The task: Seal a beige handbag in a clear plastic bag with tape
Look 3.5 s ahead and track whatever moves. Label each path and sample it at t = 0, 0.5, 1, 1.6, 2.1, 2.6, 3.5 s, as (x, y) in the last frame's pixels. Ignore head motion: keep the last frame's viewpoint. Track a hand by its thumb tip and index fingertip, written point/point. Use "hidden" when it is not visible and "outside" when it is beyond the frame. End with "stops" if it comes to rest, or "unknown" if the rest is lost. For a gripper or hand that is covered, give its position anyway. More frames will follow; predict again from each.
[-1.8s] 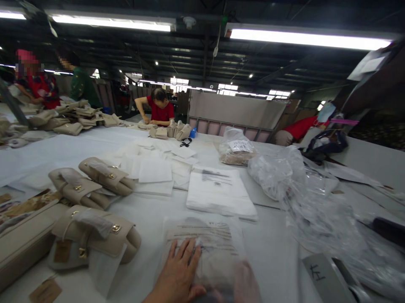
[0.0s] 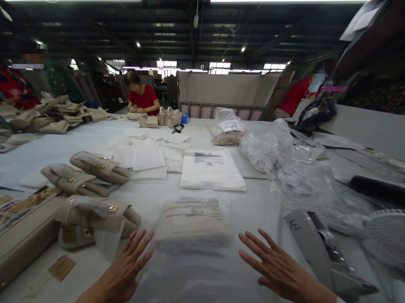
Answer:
left hand: (137, 265)/(154, 251) (146, 267)/(152, 262) (151, 244)/(151, 247) (148, 226)/(152, 232) (150, 231)/(152, 237) (157, 217)/(157, 227) (159, 232)/(162, 242)
right hand: (262, 268)/(239, 255) (249, 258)/(244, 254) (245, 238)/(243, 243) (239, 224)/(236, 231) (239, 229)/(237, 233) (245, 223)/(243, 225) (231, 222)/(230, 230)

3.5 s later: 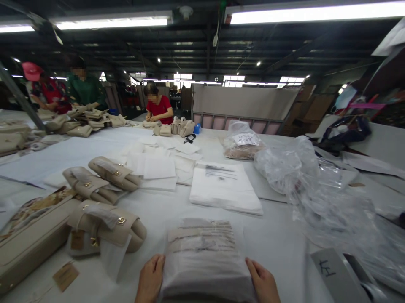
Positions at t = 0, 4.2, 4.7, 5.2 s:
beige handbag in clear printed plastic bag: (204, 259) hidden hidden (194, 261)
right hand: (245, 256)/(243, 265) outside outside unknown

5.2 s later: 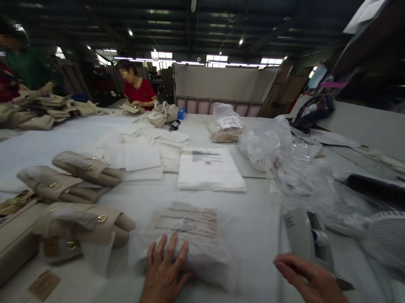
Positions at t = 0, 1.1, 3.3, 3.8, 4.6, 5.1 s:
beige handbag in clear printed plastic bag: (187, 242) (186, 236) hidden hidden (186, 235) (180, 234)
strip of clear tape: hidden hidden outside (283, 271) (152, 228) (159, 231)

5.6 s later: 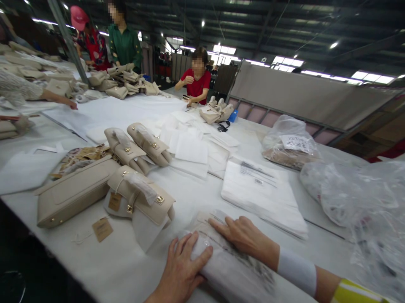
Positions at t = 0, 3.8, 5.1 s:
beige handbag with gold clasps and brown tag: (141, 198) (219, 270) (207, 290)
left hand: (199, 273)/(211, 247) (219, 259)/(225, 256) (235, 233)/(235, 241)
right hand: (229, 228)/(211, 221) outside/(274, 268) unknown

